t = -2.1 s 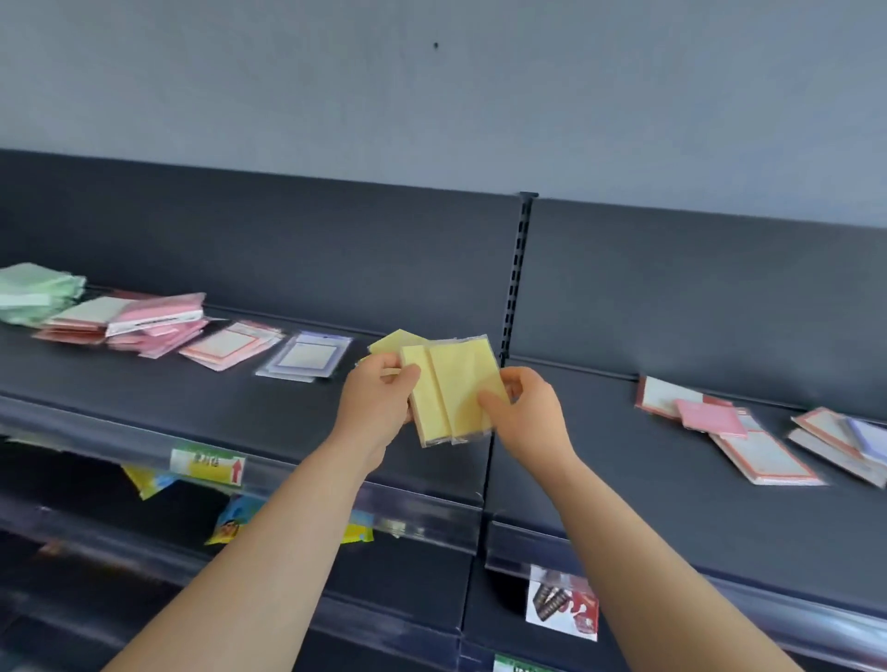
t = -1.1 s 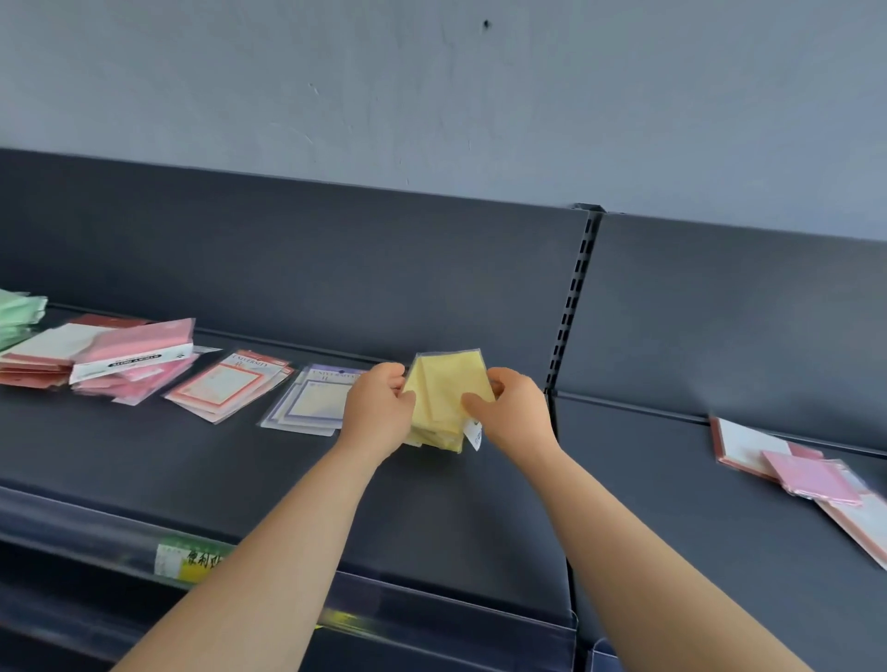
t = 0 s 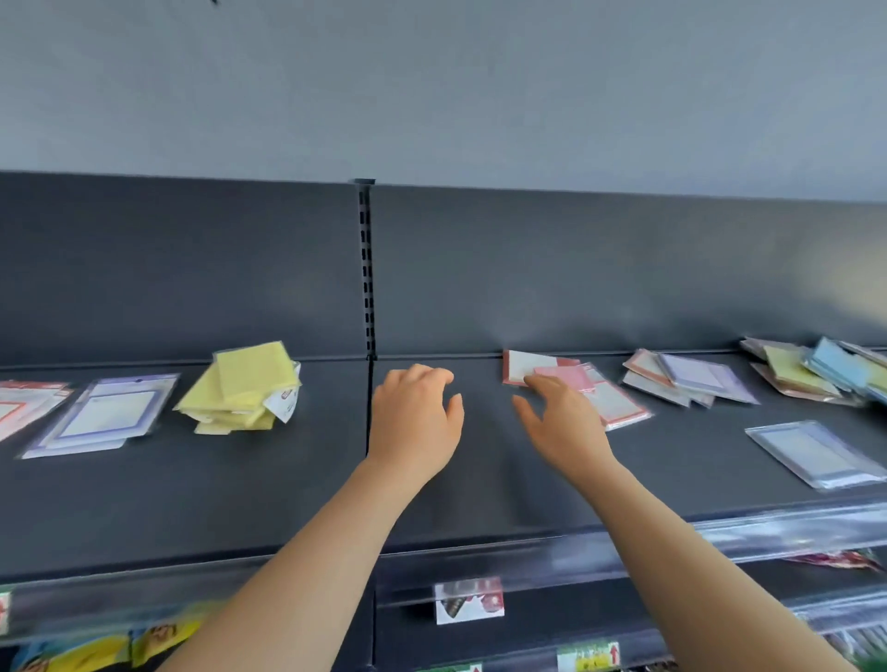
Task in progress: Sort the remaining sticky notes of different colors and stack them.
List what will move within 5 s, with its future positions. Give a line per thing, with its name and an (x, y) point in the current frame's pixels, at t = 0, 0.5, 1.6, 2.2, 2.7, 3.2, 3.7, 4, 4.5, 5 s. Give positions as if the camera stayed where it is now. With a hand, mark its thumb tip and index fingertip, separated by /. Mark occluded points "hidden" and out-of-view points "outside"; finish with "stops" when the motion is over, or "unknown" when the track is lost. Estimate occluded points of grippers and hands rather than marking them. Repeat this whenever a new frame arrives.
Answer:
small pink sticky note pack: (567, 376) (567, 380) (511, 371) (510, 381) stops
orange-bordered note pack: (611, 400) (600, 398) (590, 399) (590, 416) (585, 414) (580, 403) (517, 366) (391, 367) (23, 428) outside
orange-bordered note pack: (650, 366) (650, 366) (641, 384) (648, 398) (620, 417) (603, 418) (540, 384) (421, 387) (76, 447) outside
left hand: (455, 387)/(451, 368) (560, 395)/(550, 364) (590, 398)/(556, 374) (593, 423)/(572, 393) (589, 427)/(586, 430) (600, 418)/(587, 403) (526, 376)/(503, 355) (408, 395)/(374, 375) outside outside
right hand: (518, 396)/(527, 381) (608, 420)/(614, 409) (672, 402)/(659, 408) (660, 429)/(679, 389) (625, 424)/(648, 399) (612, 432)/(623, 410) (562, 396)/(567, 374) (434, 404)/(443, 381) (72, 462)/(116, 426) outside/(37, 464)

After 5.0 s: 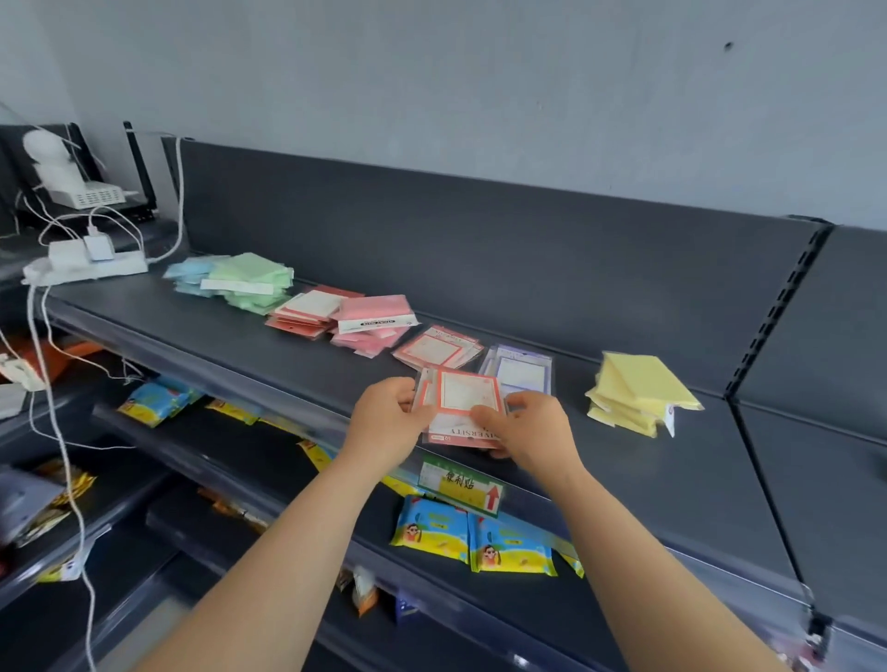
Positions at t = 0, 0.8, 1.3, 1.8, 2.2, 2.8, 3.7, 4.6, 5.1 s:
orange-bordered note pack: (443, 395) (439, 346) (429, 344) (429, 348) (429, 348) hidden hidden hidden hidden
orange-bordered note pack: (464, 403) (454, 356) (443, 352) (437, 346) stops
left hand: (430, 403)/(428, 391) (423, 364)/(424, 353) (408, 356)/(411, 352) (475, 372)/(483, 366) (655, 443)/(654, 435) outside outside outside outside
right hand: (476, 404)/(498, 398) (457, 355)/(465, 355) (446, 348)/(461, 364) (526, 382)/(536, 376) (742, 472)/(744, 458) outside outside outside outside

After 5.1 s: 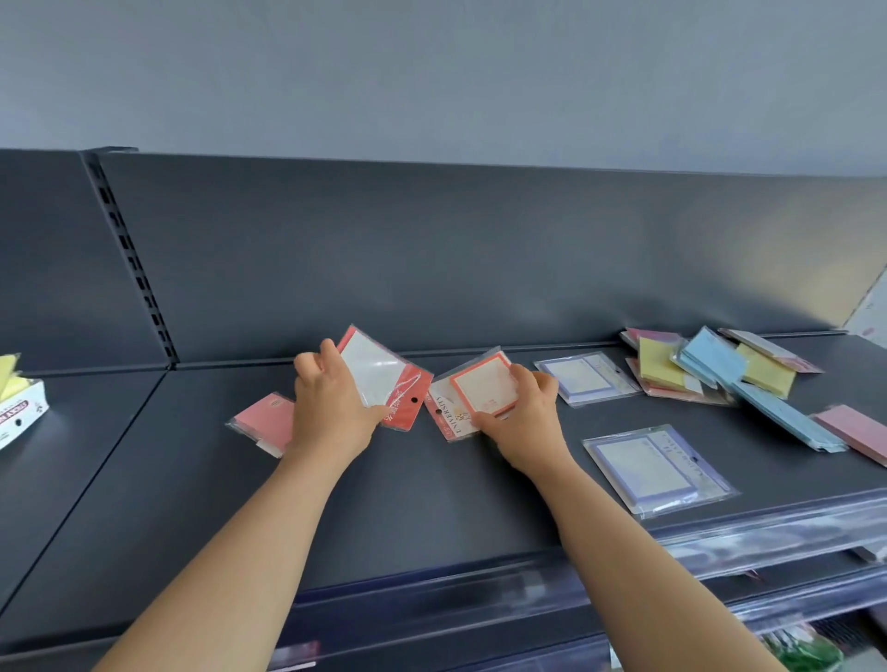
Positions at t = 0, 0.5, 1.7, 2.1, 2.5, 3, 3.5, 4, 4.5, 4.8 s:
orange-bordered note pack with white back: (474, 392) (436, 358) outside outside outside outside outside outside stops
red and white note pack: (381, 377) (312, 347) outside outside outside outside outside outside outside outside
left hand: (389, 413)/(335, 354) (310, 369)/(272, 335) outside outside outside outside outside outside outside outside
right hand: (476, 415)/(503, 370) (461, 354)/(468, 336) outside outside outside outside outside outside outside outside

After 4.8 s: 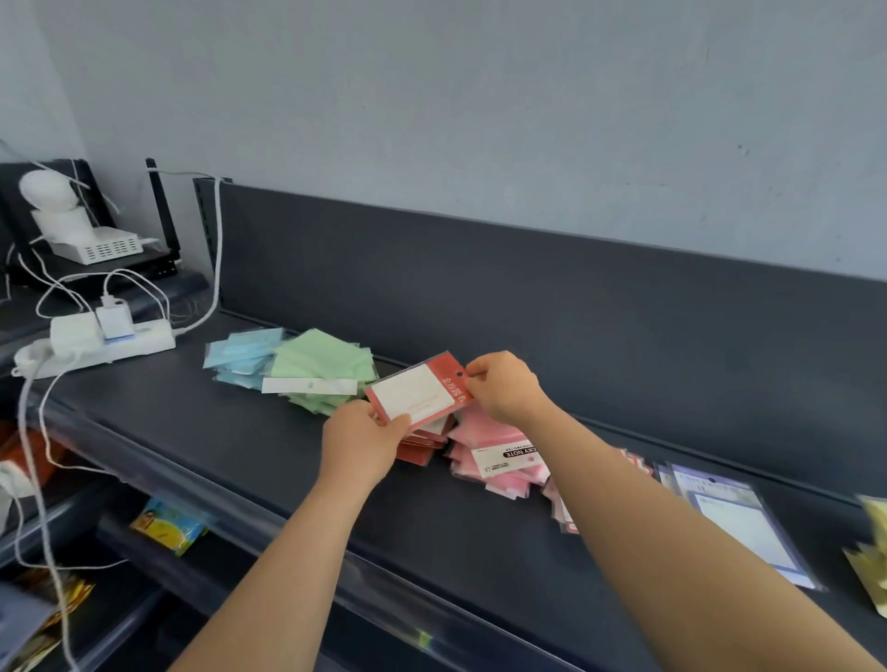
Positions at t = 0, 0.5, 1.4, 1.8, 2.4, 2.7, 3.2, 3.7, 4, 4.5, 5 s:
left hand: (401, 414)/(392, 412) (412, 407)/(392, 390) outside outside outside outside outside outside outside outside outside
right hand: (470, 380)/(467, 388) (494, 386)/(494, 363) outside outside unknown

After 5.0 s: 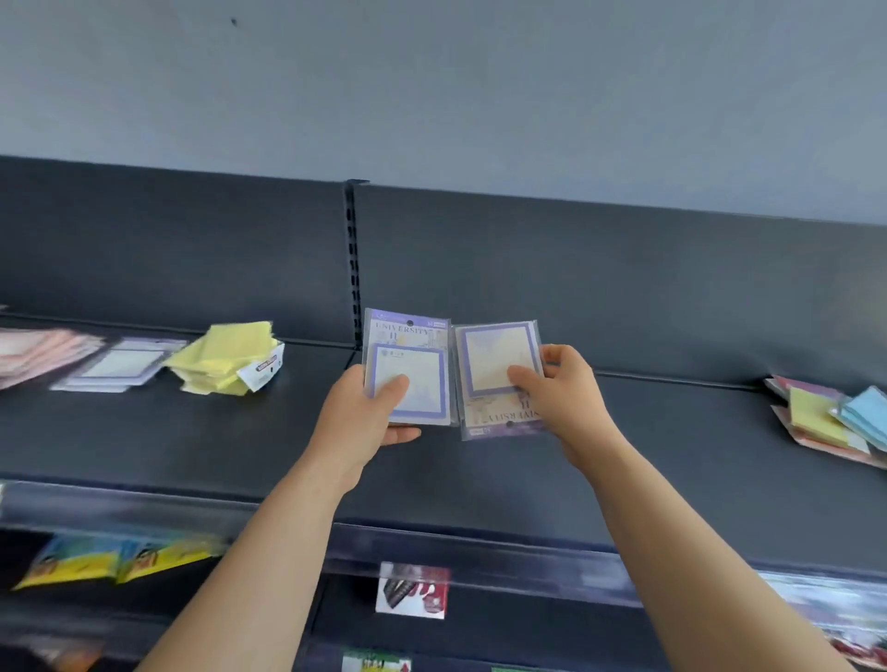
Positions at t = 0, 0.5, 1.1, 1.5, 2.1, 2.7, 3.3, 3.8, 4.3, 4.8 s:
purple-bordered note pack: (500, 377) (204, 408) (84, 349) (117, 334) (105, 346) (105, 346) hidden hidden hidden hidden
purple-bordered note pack: (407, 367) (76, 409) (13, 342) (63, 327) (79, 354) (79, 354) hidden hidden hidden hidden
left hand: (398, 375)/(400, 365) (77, 412)/(88, 406) (30, 351)/(28, 333) (69, 334)/(72, 331) (67, 328)/(81, 306) (176, 355)/(191, 349) (489, 423)/(493, 402) (658, 408)/(651, 391) (782, 409)/(759, 386) (855, 417)/(823, 394)
right hand: (514, 370)/(526, 356) (221, 397)/(230, 385) (112, 337)/(120, 337) (142, 328)/(150, 326) (124, 330)/(145, 328) (232, 363)/(254, 341) (560, 457)/(566, 424) (739, 435)/(751, 421) outside outside

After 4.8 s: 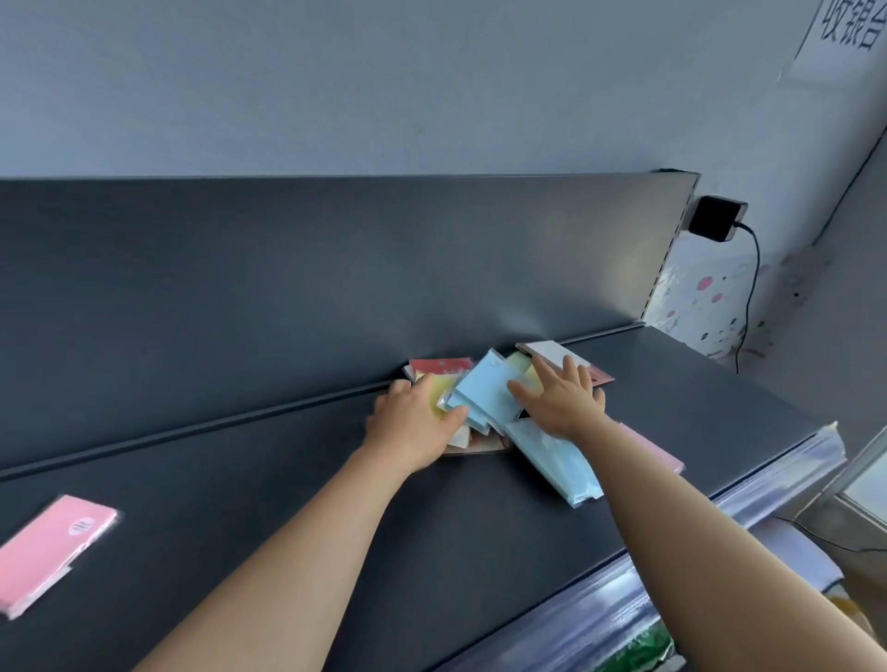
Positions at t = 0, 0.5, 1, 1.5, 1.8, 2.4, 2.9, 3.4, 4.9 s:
light blue sticky note pack: (486, 388) (434, 406) (306, 441) (301, 441) (286, 438) (191, 474) (82, 505) outside outside
long light blue sticky note pack: (556, 461) (503, 499) (378, 559) (414, 571) (381, 573) (268, 618) outside outside outside
long pink sticky note pack: (654, 452) (654, 452) (654, 452) (636, 454) (471, 445) (396, 471) (326, 501) stops
pile of yellow and red note packs: (446, 392) (401, 399) (298, 450) (319, 457) (318, 452) (247, 475) (131, 506) stops
left hand: (463, 405)/(446, 378) (415, 427)/(393, 384) (270, 465)/(232, 407) (431, 532)/(385, 441) (397, 532)/(325, 425) (216, 526)/(186, 453) (54, 560)/(46, 517) outside outside
right hand: (511, 382)/(534, 359) (454, 397)/(470, 380) (353, 424)/(370, 386) (565, 464)/(594, 450) (447, 449)/(467, 413) (289, 497)/(316, 455) (149, 624)/(250, 551) (202, 576)/(230, 569) outside

